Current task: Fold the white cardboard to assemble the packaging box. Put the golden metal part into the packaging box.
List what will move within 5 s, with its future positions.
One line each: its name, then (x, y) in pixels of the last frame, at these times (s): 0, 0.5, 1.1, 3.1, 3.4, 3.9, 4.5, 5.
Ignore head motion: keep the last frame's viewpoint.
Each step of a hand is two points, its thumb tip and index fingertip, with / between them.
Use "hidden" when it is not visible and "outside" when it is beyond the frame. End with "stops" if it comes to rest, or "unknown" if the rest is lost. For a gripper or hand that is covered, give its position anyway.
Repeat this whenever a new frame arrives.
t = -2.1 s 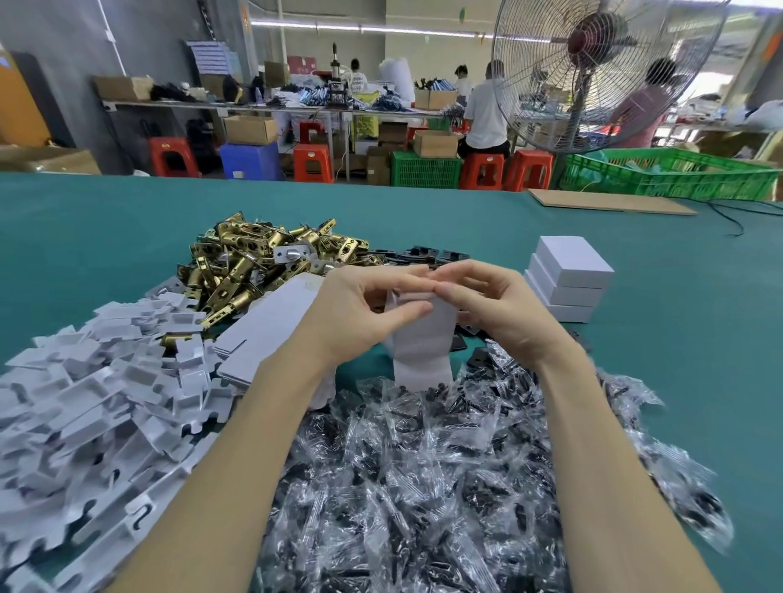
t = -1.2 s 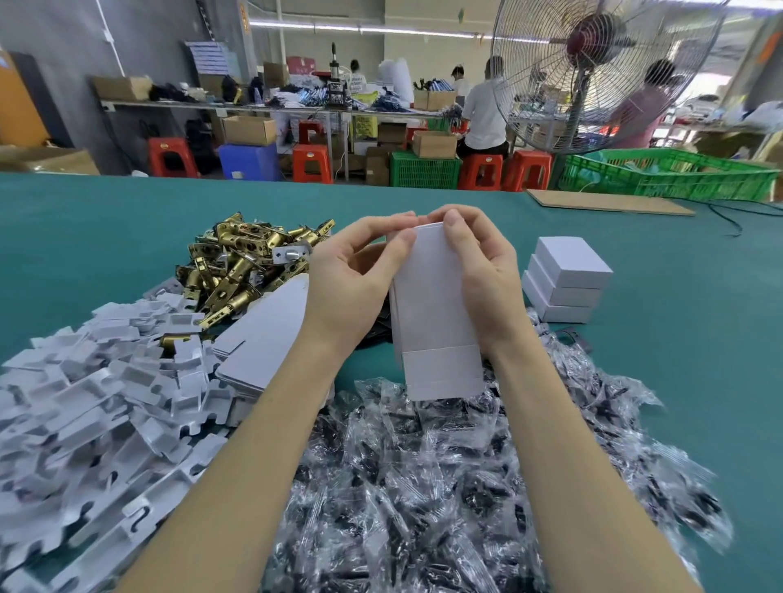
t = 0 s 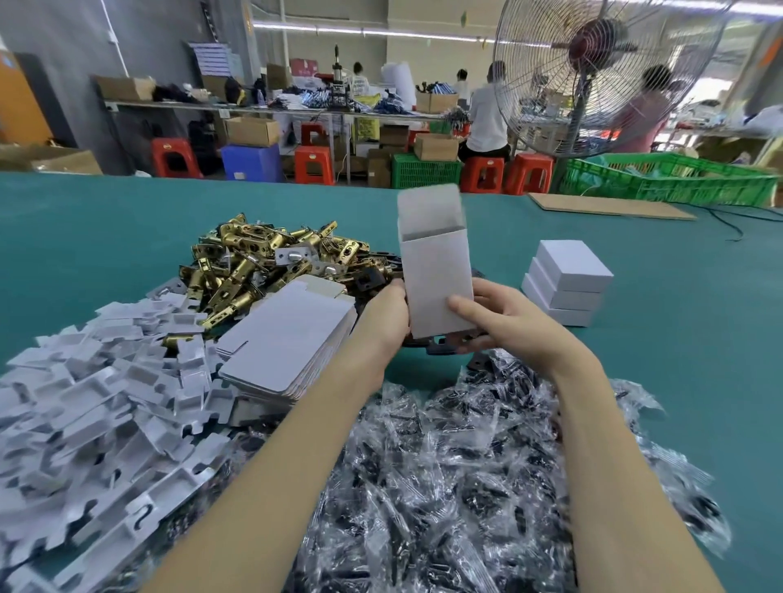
white cardboard packaging box: (437, 274) (413, 316) (422, 311) (430, 309) (428, 308) (428, 309) (431, 317) (431, 323)
golden metal door latch: hidden hidden hidden (356, 156) (465, 171) (475, 202) (444, 252) (440, 271)
left hand: (400, 278)/(430, 290) (408, 320)/(395, 310) (441, 351)/(399, 307) (434, 346)/(408, 315) (439, 347)/(413, 314) (443, 356)/(432, 321) (452, 368)/(433, 344) (443, 375)/(438, 345)
right hand: (448, 301)/(436, 290) (422, 345)/(416, 328) (425, 343)/(417, 300) (351, 158)/(353, 162) (450, 154)/(458, 187) (441, 210)/(481, 181) (446, 245)/(441, 222) (435, 281)/(430, 273)

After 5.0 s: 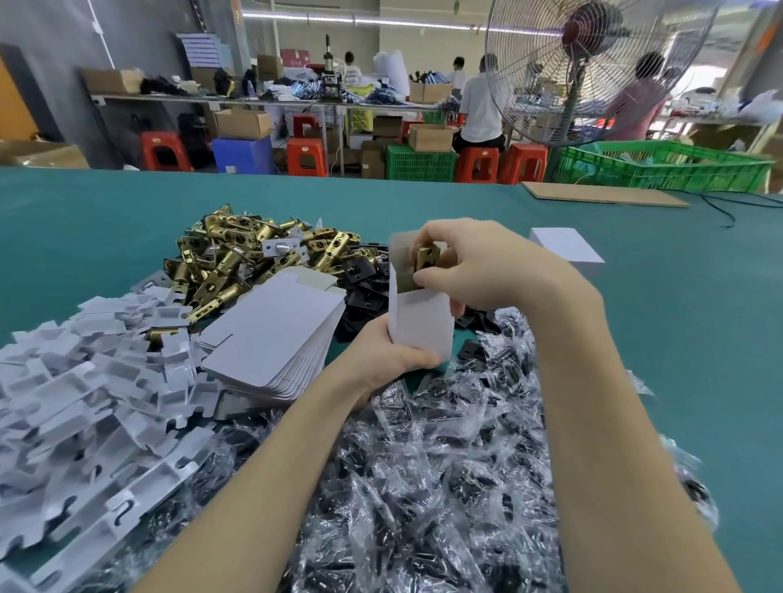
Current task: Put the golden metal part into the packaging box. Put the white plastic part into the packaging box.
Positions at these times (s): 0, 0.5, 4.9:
left hand: (433, 364)/(428, 334) (442, 356)/(427, 325) (446, 339)/(431, 307)
right hand: (422, 268)/(417, 260) (415, 277)/(408, 289) (386, 233)/(352, 222)

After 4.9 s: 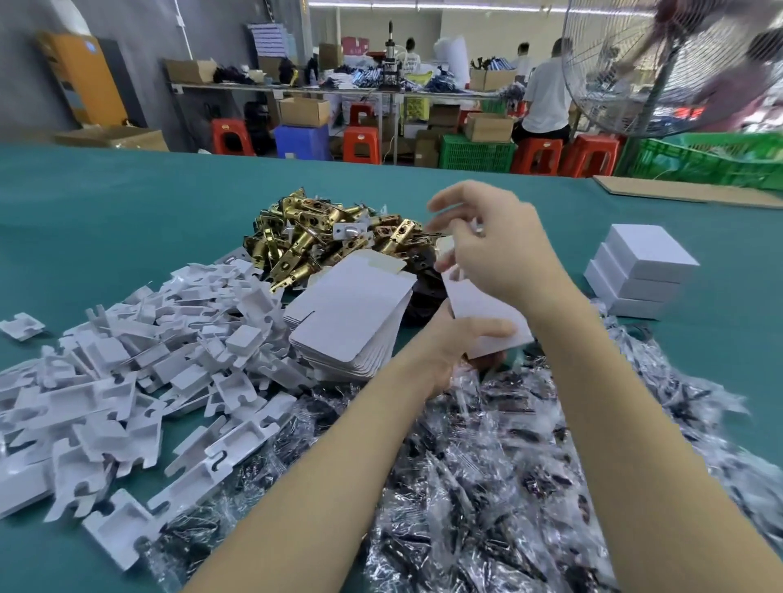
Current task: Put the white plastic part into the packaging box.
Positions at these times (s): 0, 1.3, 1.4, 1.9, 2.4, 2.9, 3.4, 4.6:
white cardboard packaging box: (486, 313) (490, 288) (493, 288) (499, 291) (500, 298) (495, 287) (484, 289) (476, 287)
white plastic insert: (475, 227) (542, 228) (530, 228) (514, 251) (497, 271) hidden hidden hidden
left hand: (516, 333)/(501, 299) (504, 327)/(491, 290) (503, 324)/(493, 287) (515, 332)/(502, 292) (518, 339)/(504, 297) (513, 339)/(495, 292) (507, 334)/(478, 287) (502, 328)/(473, 289)
right hand: (467, 220)/(433, 208) (504, 243)/(518, 216) (504, 245)/(515, 222) (514, 242)/(515, 227) (509, 258)/(513, 269) (571, 219)/(558, 232) (518, 321)/(507, 308) (502, 312)/(504, 311)

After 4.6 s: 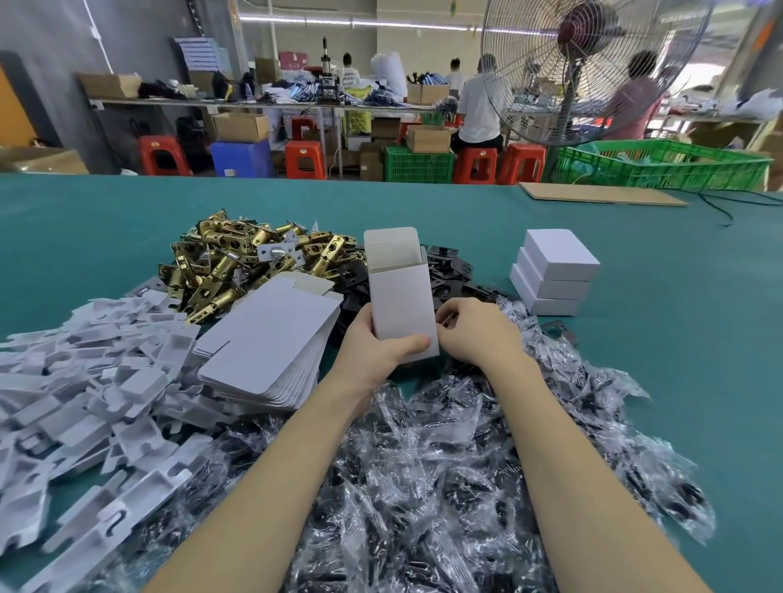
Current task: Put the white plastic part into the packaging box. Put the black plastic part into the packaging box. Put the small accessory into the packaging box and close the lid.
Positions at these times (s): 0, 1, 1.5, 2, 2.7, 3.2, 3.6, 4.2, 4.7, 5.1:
white cardboard packaging box: (401, 301) (422, 307) (433, 316) (432, 320) (420, 307) (398, 295) (427, 309) (427, 318) (422, 308) (429, 315)
black plastic plate: hidden (470, 234) (443, 244) (427, 271) hidden hidden hidden hidden hidden hidden
small clear bag of screws: hidden hidden hidden hidden hidden (473, 357) (477, 230) hidden hidden hidden
left hand: (429, 340)/(400, 303) (440, 354)/(417, 309) (448, 364)/(431, 316) (448, 366)/(434, 319) (442, 351)/(421, 307) (427, 330)/(405, 300) (440, 349)/(421, 308) (445, 354)/(432, 312) (439, 337)/(422, 303) (440, 311)/(437, 306)
right hand: (432, 322)/(435, 321) (486, 235)/(483, 205) (462, 222)/(444, 216) (444, 260)/(426, 261) (471, 226)/(448, 224) (480, 359)/(472, 355) (500, 220)/(481, 213) (424, 268)/(419, 279) (453, 246)/(437, 258) (443, 273)/(424, 276)

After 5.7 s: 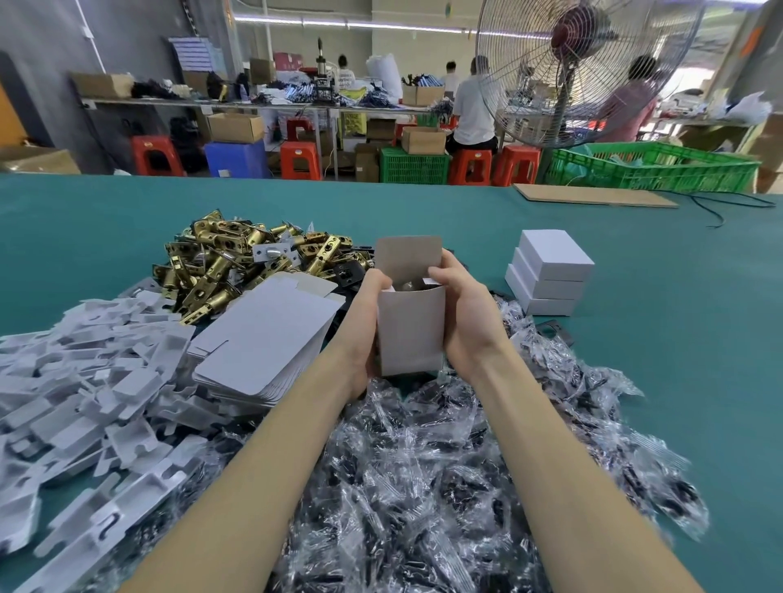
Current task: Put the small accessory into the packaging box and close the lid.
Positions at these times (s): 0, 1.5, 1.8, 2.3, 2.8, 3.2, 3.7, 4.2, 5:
white cardboard packaging box: (410, 318) (433, 324) (441, 328) (436, 329) stops
left hand: (395, 283)/(419, 309) (447, 306)/(446, 303) (453, 317)/(452, 307) (450, 311)/(447, 301) (452, 311)/(450, 301) (445, 308)/(443, 300) (452, 314)/(449, 306) (447, 309)/(443, 300) (448, 309)/(443, 303)
right hand: (428, 273)/(408, 250) (437, 264)/(423, 261) (463, 246)/(449, 265) (449, 262)/(422, 259) (442, 272)/(424, 257) (432, 268)/(412, 257) (460, 280)/(428, 265) (451, 275)/(418, 262) (454, 271)/(416, 262)

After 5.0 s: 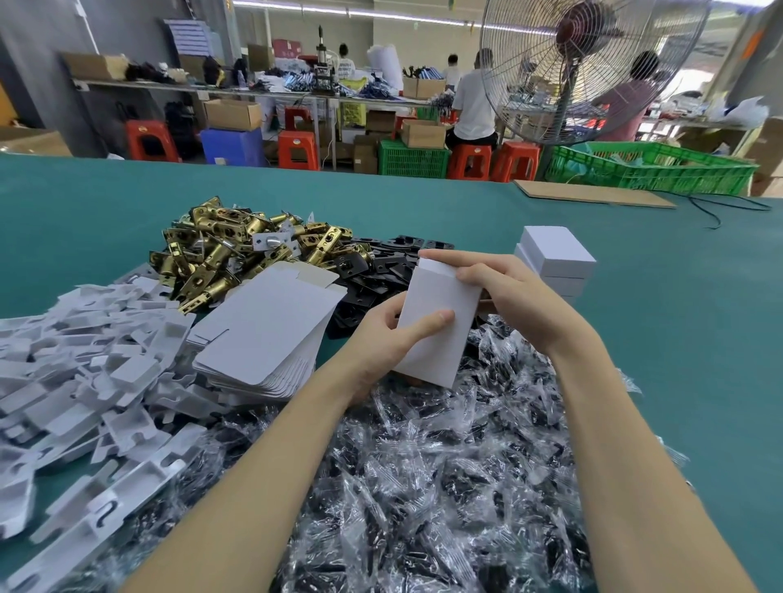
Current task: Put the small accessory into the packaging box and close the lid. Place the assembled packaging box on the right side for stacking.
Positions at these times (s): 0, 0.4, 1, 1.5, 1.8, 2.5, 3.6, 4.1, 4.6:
white cardboard packaging box: (437, 323) (429, 320) (425, 317) (409, 277) (457, 253) (601, 292) stops
left hand: (451, 303)/(445, 296) (445, 299)/(442, 300) (435, 292)/(436, 298) (401, 280)/(410, 271) (415, 293)/(422, 297) (422, 309)/(428, 323) (423, 310)/(429, 324) (390, 310)/(398, 311) (327, 327)/(334, 318)
right hand: (458, 264)/(420, 254) (445, 274)/(409, 259) (437, 267)/(419, 249) (384, 320)/(426, 275) (437, 289)/(476, 260) (596, 297)/(621, 291) (506, 212)/(501, 205) (405, 309)/(395, 306) (321, 314)/(294, 302)

